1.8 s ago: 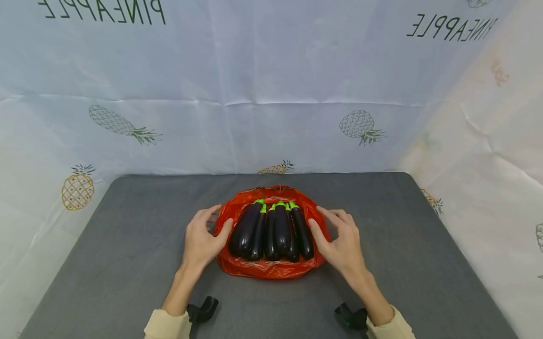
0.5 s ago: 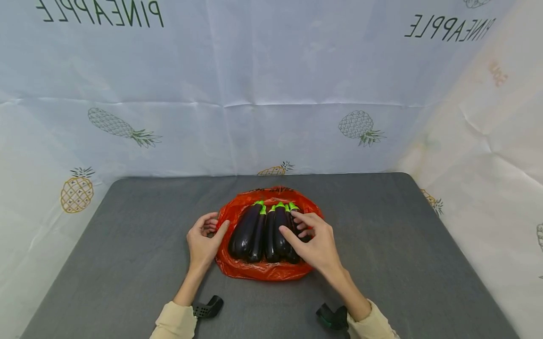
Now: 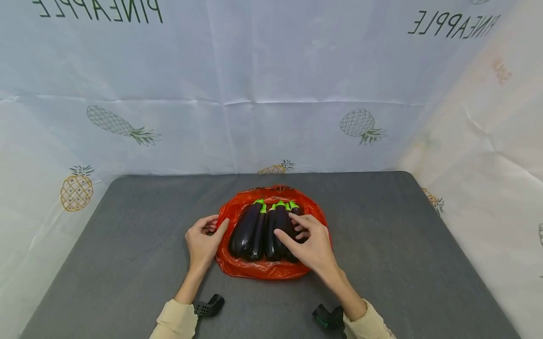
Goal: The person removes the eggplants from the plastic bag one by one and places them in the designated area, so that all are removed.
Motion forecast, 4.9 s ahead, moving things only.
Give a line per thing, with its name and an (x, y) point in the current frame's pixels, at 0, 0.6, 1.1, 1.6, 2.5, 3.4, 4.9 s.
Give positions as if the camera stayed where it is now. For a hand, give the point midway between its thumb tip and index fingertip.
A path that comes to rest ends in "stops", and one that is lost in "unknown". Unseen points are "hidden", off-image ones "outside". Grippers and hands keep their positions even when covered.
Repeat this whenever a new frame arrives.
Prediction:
dark purple eggplant: (282, 227) (280, 227) (280, 224) (292, 210) (336, 199) (339, 207) (335, 209)
right hand: (282, 226) (278, 230) (282, 230) (294, 217) (342, 206) (343, 213) (341, 212)

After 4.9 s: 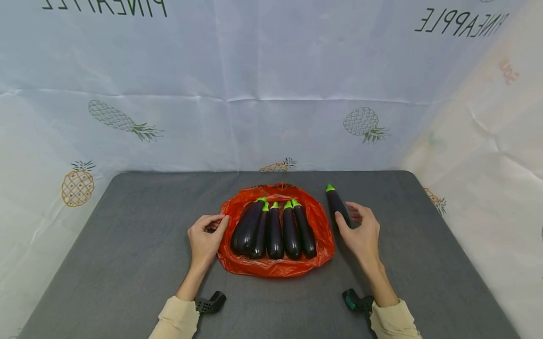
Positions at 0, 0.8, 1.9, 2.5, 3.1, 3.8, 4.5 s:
right hand: (344, 211) (322, 211) (280, 219) (255, 220) (250, 220) (246, 224) (244, 223)

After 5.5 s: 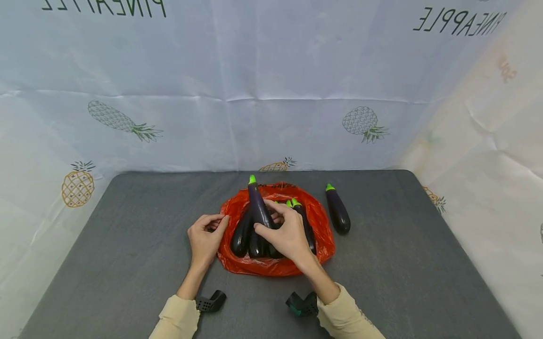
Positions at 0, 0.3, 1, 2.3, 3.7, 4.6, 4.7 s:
dark purple eggplant: (259, 205) (265, 201) (282, 193) (350, 186) (353, 202) stops
right hand: (258, 214) (265, 209) (282, 202) (353, 190) (358, 204) stops

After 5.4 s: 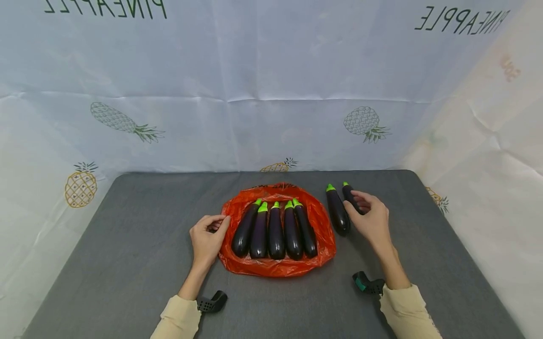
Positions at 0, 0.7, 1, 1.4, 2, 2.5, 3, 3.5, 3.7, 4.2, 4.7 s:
right hand: (350, 199) (324, 203) (317, 205) (302, 215) (296, 223) (299, 226) (304, 226) stops

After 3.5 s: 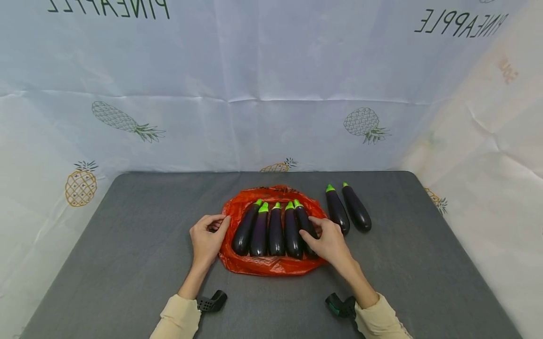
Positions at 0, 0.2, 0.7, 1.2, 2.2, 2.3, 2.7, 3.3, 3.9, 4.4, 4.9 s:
dark purple eggplant: (306, 227) (305, 228) (305, 228) (304, 228) (304, 226) (304, 225) (304, 224) (307, 219) (314, 213) (336, 200) (354, 197)
right hand: (306, 227) (305, 228) (305, 228) (305, 228) (305, 227) (305, 227) (305, 226) (308, 220) (315, 214) (339, 203) (358, 200)

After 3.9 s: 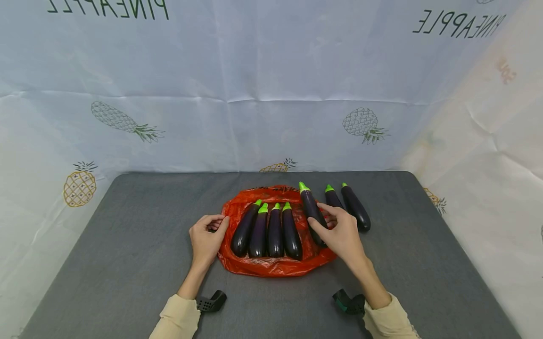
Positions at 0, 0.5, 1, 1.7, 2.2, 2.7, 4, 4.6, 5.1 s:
dark purple eggplant: (313, 213) (335, 200) (353, 197) (367, 196) (372, 197) (369, 199) (363, 203) stops
right hand: (314, 214) (338, 203) (357, 200) (372, 198) (377, 197) (375, 199) (369, 202) stops

